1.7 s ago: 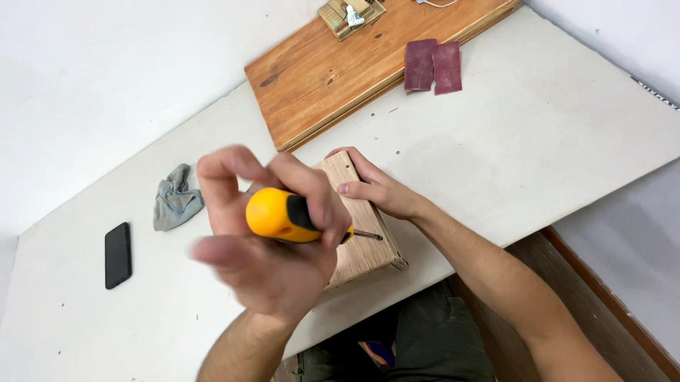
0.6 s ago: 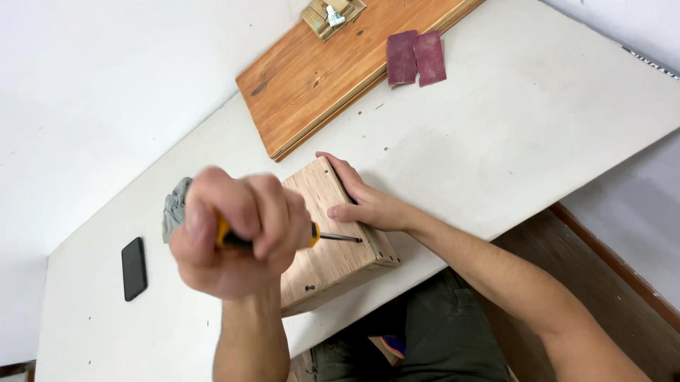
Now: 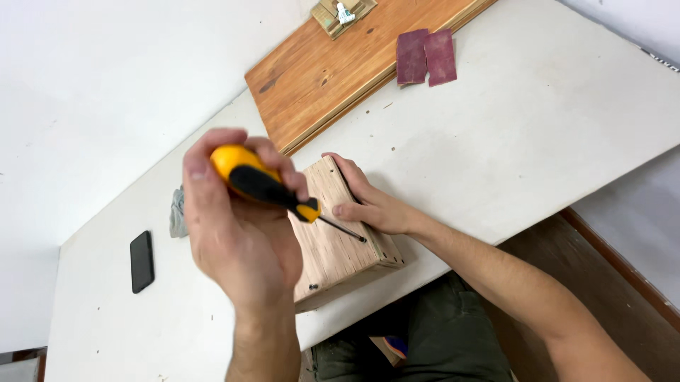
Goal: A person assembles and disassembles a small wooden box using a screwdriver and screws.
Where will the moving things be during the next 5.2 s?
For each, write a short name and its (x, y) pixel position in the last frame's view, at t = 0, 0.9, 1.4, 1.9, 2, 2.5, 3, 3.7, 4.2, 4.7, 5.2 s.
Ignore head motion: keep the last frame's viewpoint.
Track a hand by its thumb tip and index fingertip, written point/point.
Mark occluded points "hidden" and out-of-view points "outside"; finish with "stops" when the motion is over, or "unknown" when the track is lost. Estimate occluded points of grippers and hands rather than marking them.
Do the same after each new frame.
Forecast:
yellow and black screwdriver: (278, 195) (306, 225) (291, 213) (317, 183) (307, 213) (314, 218) (323, 210) (314, 200) (164, 334) (151, 323) (139, 325)
left hand: (201, 167)/(261, 158) (255, 205)/(301, 209) (261, 194)/(313, 206) (263, 178)/(305, 185) (246, 171)/(284, 182) (242, 166)/(300, 210) (260, 170)/(297, 224) (273, 178)/(319, 209) (42, 325)/(167, 332) (48, 285)/(143, 299) (30, 287)/(133, 297)
right hand: (335, 207)/(326, 154) (368, 271)/(341, 225) (356, 265)/(342, 239) (360, 267)/(342, 235) (360, 267)/(343, 235) (358, 263)/(345, 237) (361, 264)/(346, 239) (362, 258)/(350, 235) (357, 265)/(341, 229) (282, 290)/(265, 284) (280, 286)/(266, 282)

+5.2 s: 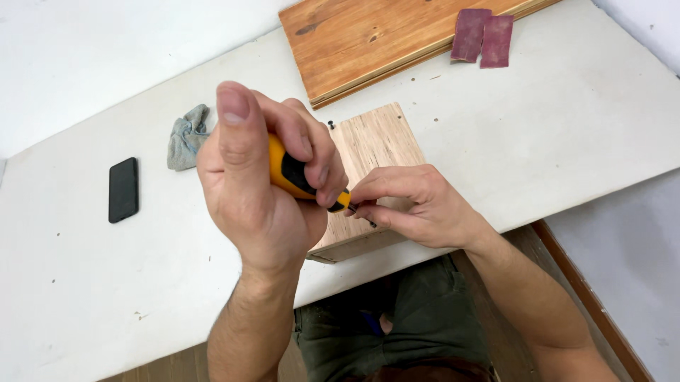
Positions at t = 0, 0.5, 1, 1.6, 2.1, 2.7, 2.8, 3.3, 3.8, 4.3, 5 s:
yellow and black screwdriver: (312, 184) (335, 180) (337, 175) (346, 165) (317, 176) (344, 194) (319, 201) (328, 230) (353, 210) (377, 190) (333, 199)
left hand: (223, 97)/(294, 156) (304, 152)/(307, 130) (315, 157)/(330, 120) (361, 144)/(391, 131) (312, 130)/(345, 149) (331, 153)/(361, 159) (352, 174)/(359, 198) (394, 246)/(379, 264) (390, 184)/(381, 226) (434, 202)/(433, 216) (308, 131)/(357, 178)
right hand: (358, 212)/(345, 206) (364, 220)/(361, 211) (361, 224)/(371, 217) (364, 222)/(373, 216) (370, 246)/(348, 183) (366, 241)/(385, 215) (352, 239)/(359, 213) (362, 225)/(353, 168) (369, 232)/(350, 185) (372, 231)/(352, 174) (374, 249)/(355, 192)

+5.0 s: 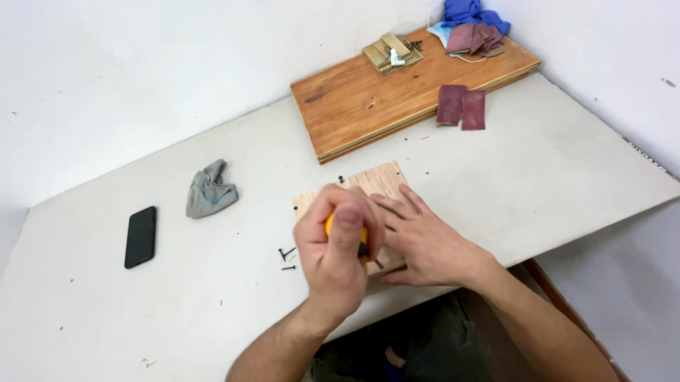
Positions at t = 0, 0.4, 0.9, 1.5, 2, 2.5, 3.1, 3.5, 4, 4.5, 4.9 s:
yellow and black screwdriver: (356, 239) (275, 206) (293, 119) (301, 109) (316, 113) (298, 110) (294, 118) (296, 117) (308, 109) (313, 101) (312, 101)
black screw: (341, 179) (341, 179) (334, 175) (337, 175) (338, 178) (327, 165) (324, 171) (320, 168) (328, 169) stops
left hand: (341, 193)/(371, 224) (236, 146)/(292, 196) (265, 62)/(303, 101) (308, 62)/(295, 74) (320, 73)/(303, 82) (277, 76)/(290, 65) (270, 74)/(291, 75) (275, 66)/(308, 74) (319, 47)/(325, 72) (308, 47)/(332, 74) (301, 50)/(328, 65)
right hand: (380, 289)/(361, 237) (378, 269)/(353, 217) (323, 167)/(310, 157) (330, 159)/(323, 162) (340, 168)/(344, 163) (473, 173)/(477, 174) (367, 160)/(360, 155) (344, 182)/(347, 179) stops

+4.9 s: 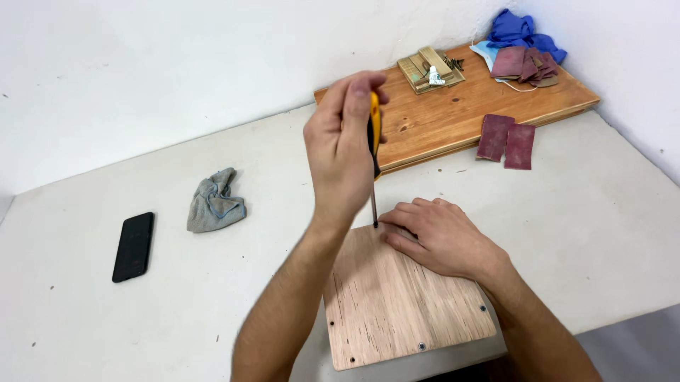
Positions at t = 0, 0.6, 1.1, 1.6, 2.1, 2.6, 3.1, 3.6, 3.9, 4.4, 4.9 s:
yellow and black screwdriver: (375, 152) (377, 174) (361, 190) (369, 194) (375, 227) (377, 186) (377, 173) (380, 174) (371, 171) (232, 321) (245, 311)
black screw: (375, 225) (374, 219) (374, 222) (378, 227) (379, 229) (380, 231) (382, 229) (386, 233) (382, 233) (368, 238) (368, 238)
black screw: hidden hidden hidden hidden hidden hidden hidden hidden hidden (290, 302) (297, 283)
left hand: (373, 87)/(402, 108) (395, 101)/(377, 151) (382, 133)/(376, 177) (389, 146)/(389, 193) (413, 174)/(395, 213) (378, 106)/(382, 156) (386, 99)/(391, 147) (360, 106)/(382, 127) (371, 99)/(376, 141) (281, 290)/(285, 285) (280, 291)/(283, 291)
right hand: (381, 234)/(384, 227) (381, 234)/(383, 228) (381, 236)/(387, 231) (381, 237)/(387, 231) (380, 238)/(395, 232) (383, 237)/(387, 229) (385, 235)/(390, 230) (386, 237)/(390, 225) (386, 236)/(388, 226) outside/(420, 363) outside

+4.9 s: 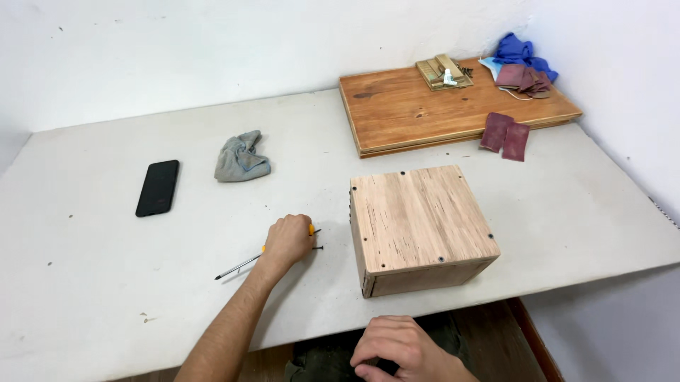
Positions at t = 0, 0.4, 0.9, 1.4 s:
yellow and black screwdriver: (268, 249) (266, 249) (256, 245) (297, 242)
black screw: (317, 231) (311, 224) (299, 217) (359, 233)
left hand: (301, 236)/(303, 237) (298, 233)/(295, 234) (286, 226)/(289, 222) (340, 237)/(345, 233)
right hand: (352, 365)/(359, 362) (337, 353)/(337, 354) (311, 263)/(309, 240) (310, 307)/(312, 307)

